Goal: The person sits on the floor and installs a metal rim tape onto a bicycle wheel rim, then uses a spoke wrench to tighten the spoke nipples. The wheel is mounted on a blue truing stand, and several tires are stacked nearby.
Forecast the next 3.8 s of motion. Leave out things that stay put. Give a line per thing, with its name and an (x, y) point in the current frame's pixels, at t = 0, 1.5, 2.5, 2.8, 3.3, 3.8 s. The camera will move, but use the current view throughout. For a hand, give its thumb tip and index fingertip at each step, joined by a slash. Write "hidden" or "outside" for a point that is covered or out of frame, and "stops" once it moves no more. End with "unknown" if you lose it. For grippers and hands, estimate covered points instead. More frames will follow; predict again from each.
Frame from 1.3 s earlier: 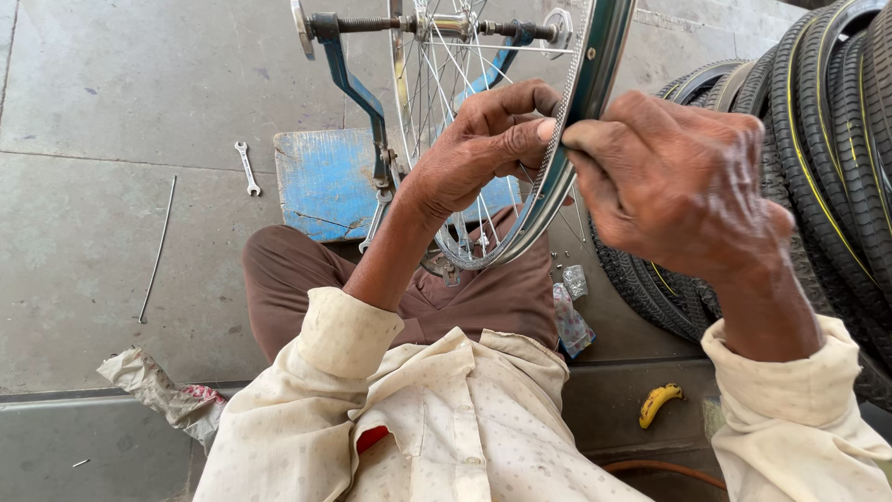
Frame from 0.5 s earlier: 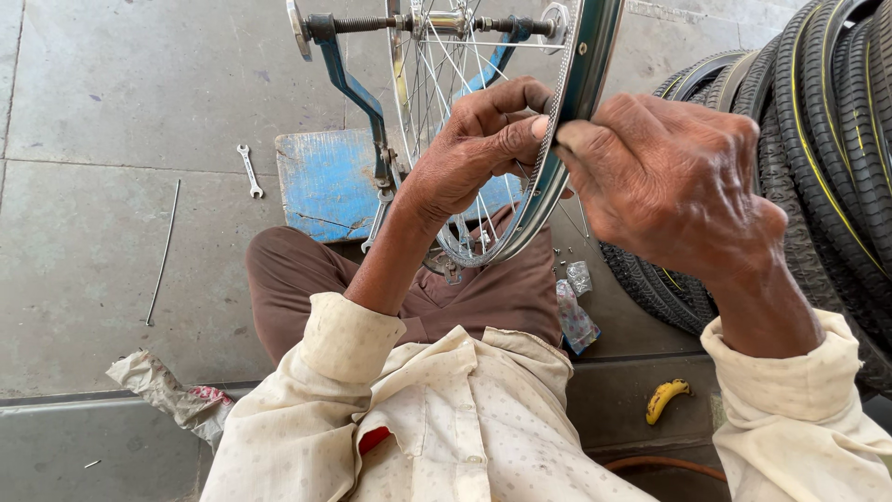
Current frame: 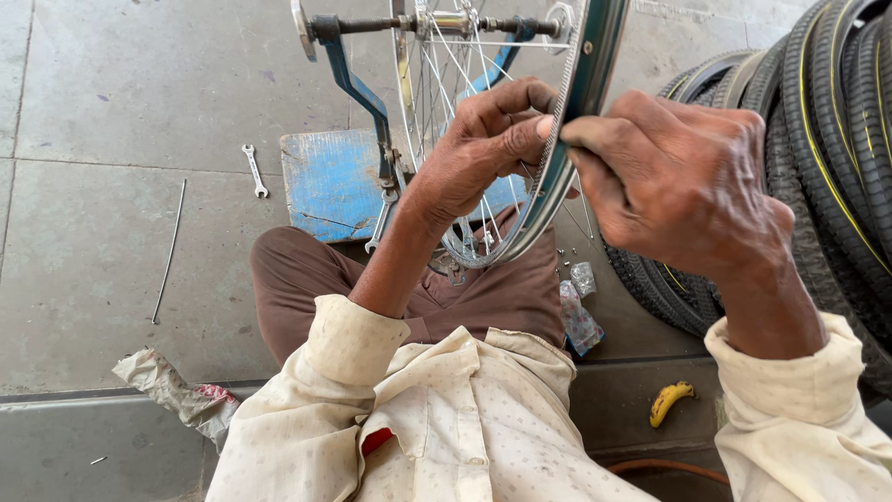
spoked bicycle wheel: (498, 98) (494, 97) (504, 103) (503, 100) (508, 101) (554, 140)
left hand: (543, 124)/(562, 119) (552, 120)/(555, 99) (546, 126)/(548, 109) (551, 124)/(551, 102) (548, 126)/(551, 110) (545, 125)/(549, 116)
right hand: (572, 152)/(576, 133) (565, 151)/(576, 132) (570, 153)/(592, 140) (565, 171)/(587, 130) (626, 128)/(643, 118) (593, 248)/(591, 243)

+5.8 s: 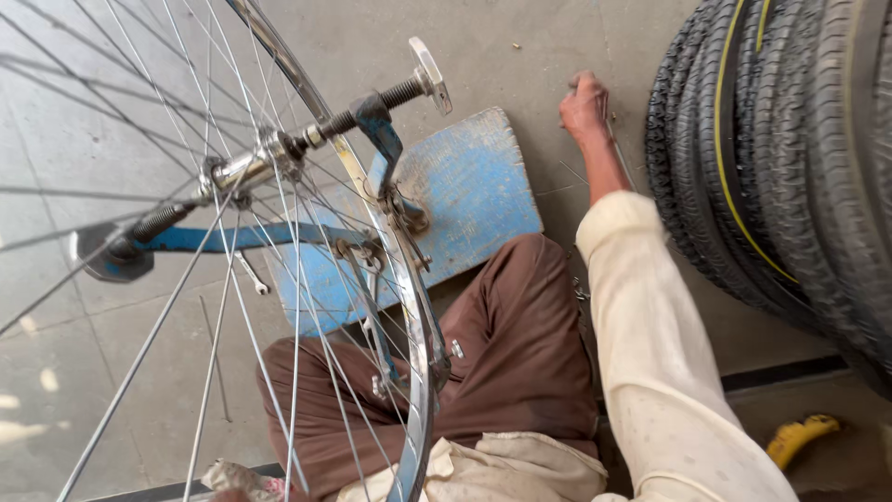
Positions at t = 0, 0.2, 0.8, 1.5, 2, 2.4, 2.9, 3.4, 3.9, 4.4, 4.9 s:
spoked bicycle wheel: (251, 181) (236, 238) outside outside outside outside outside outside outside outside outside
right hand: (567, 93)/(571, 76) (604, 129)/(601, 116) outside outside outside outside outside outside outside outside outside

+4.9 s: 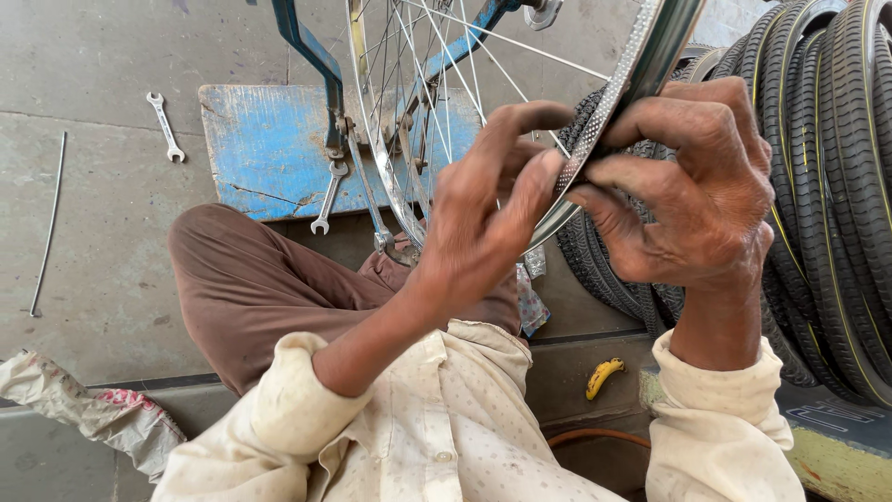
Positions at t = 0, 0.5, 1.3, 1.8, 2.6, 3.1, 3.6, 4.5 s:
spoked bicycle wheel: (499, 84) (503, 84) (508, 87) (506, 85) (508, 89) (513, 83) (517, 87) (523, 104)
left hand: (545, 149)/(555, 113) (503, 177)/(504, 128) (568, 161)/(587, 150) (569, 148)/(584, 167) (567, 158)/(580, 166) (574, 160)/(590, 165) (574, 161)/(586, 162) (571, 159)/(586, 144)
right hand: (559, 190)/(593, 171) (568, 181)/(596, 170) (569, 187)/(596, 177) (570, 187)/(594, 176) (575, 184)/(594, 178) (568, 198)/(598, 183) (584, 201)/(602, 186) (589, 200)/(616, 184)

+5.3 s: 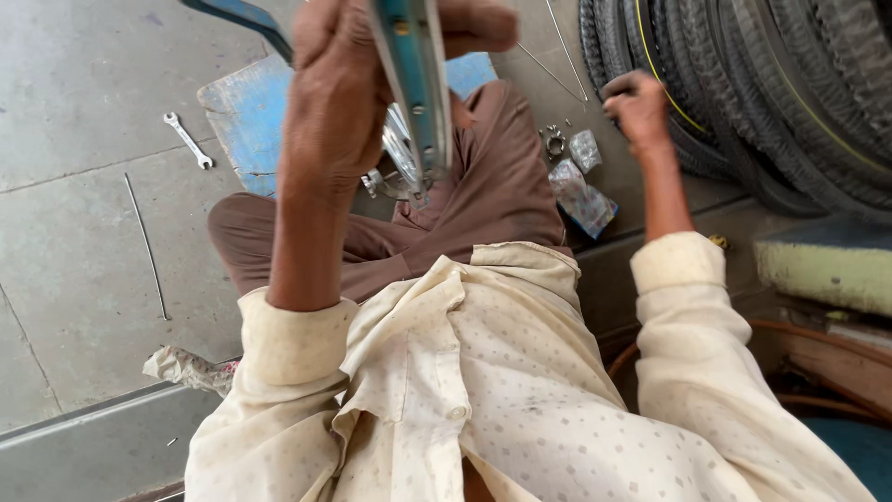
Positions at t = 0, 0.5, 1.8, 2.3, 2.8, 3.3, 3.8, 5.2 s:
spoked bicycle wheel: (411, 77) (424, 62) outside outside outside outside (322, 19) (403, 67)
ring-shaped metal spoke wrench: (555, 144) (555, 144) (553, 142) (574, 160) (581, 125) (580, 123) (569, 115) (462, 121)
left hand: (360, 11)/(433, 3) outside outside (327, 3)/outside (302, 33)/outside (350, 53)/(416, 39) (374, 118)/(422, 106) (395, 179)/(405, 156)
right hand: (608, 99)/(603, 85) (558, 157)/(551, 136) (543, 149)/(549, 137) (590, 154)/(583, 141) (600, 122)/(590, 104) (598, 121)/(589, 102) (588, 112)/(576, 91) (477, 108)/(468, 99)

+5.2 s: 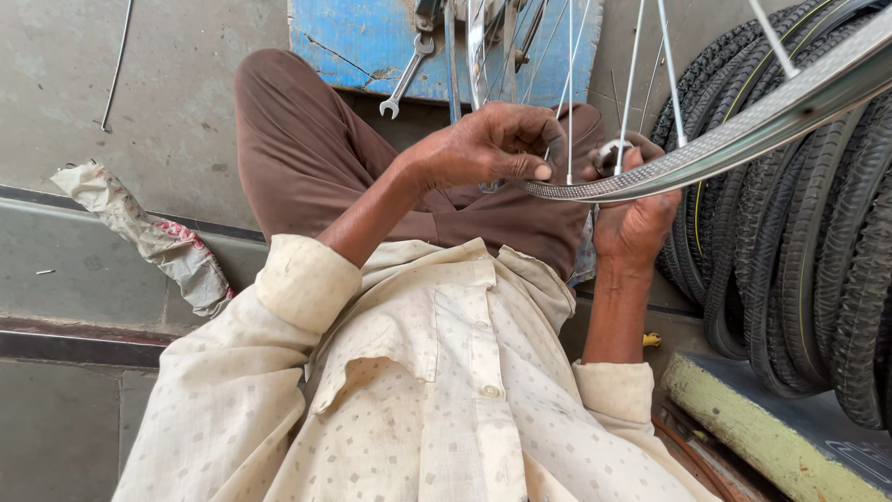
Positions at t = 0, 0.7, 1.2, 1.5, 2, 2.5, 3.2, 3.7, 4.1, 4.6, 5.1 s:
spoked bicycle wheel: (641, 84) (622, 112) (615, 112) (610, 118) (607, 119) (610, 121) (613, 116) (607, 118) (613, 112) (618, 110) (623, 110)
ring-shaped metal spoke wrench: (613, 153) (560, 90) (534, 117) (523, 145) (518, 149) (518, 144) (516, 151) (513, 148) (511, 142) (516, 142) (527, 148)
left hand: (551, 179)/(563, 159) (517, 142)/(510, 125) (516, 94)/(529, 108) (532, 107)/(537, 101) (537, 123)/(528, 132) (521, 121)/(528, 121) (523, 140)/(535, 119) (536, 128)/(514, 133) (538, 120)/(518, 120) (513, 129)/(528, 119) (524, 138)/(538, 126)
right hand: (638, 153)/(630, 136) (576, 94)/(579, 74) (543, 124)/(555, 97) (536, 145)/(544, 128) (539, 140)/(530, 139) (547, 150)/(533, 162) (552, 162)/(523, 157) (534, 141)/(522, 122) (535, 145)/(522, 124) (543, 151)/(517, 129) (543, 161)/(522, 134)

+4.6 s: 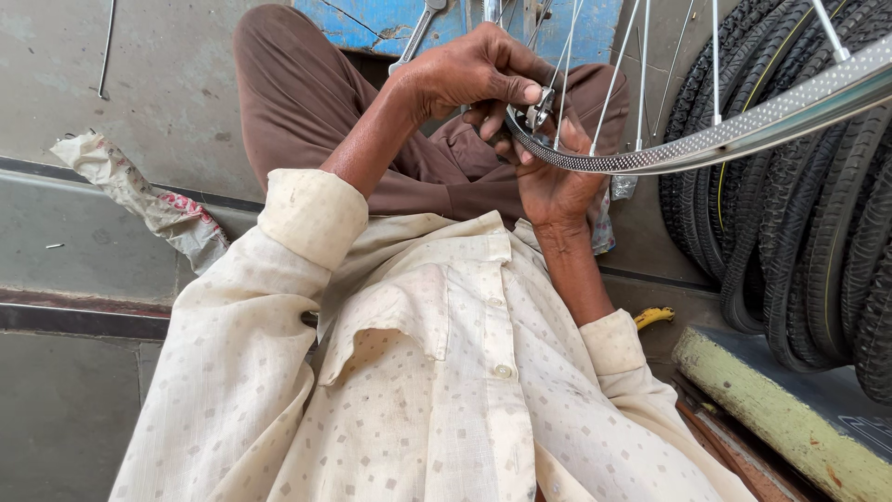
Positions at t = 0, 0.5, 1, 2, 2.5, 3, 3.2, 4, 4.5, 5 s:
ring-shaped metal spoke wrench: (539, 109) (552, 116) (529, 112) (531, 117) (546, 112) (534, 110) (534, 115) (556, 65) (553, 67) (561, 39)
left hand: (538, 95)/(552, 83) (550, 105)/(565, 91) (554, 89)/(547, 94) (564, 97)/(529, 67) (548, 107)/(563, 85) (550, 79)/(550, 67) (545, 98)/(571, 60) (540, 27)/(554, 18) (536, 29)/(552, 22) (533, 25)/(550, 4)
right hand: (569, 119)/(541, 94) (570, 131)/(546, 100) (558, 107)/(543, 87) (556, 123)/(546, 100) (569, 117)/(547, 99) (564, 104)/(541, 95) (566, 100)/(539, 97) (580, 74)/(571, 51) (580, 69)/(572, 52) (582, 34)/(578, 19)

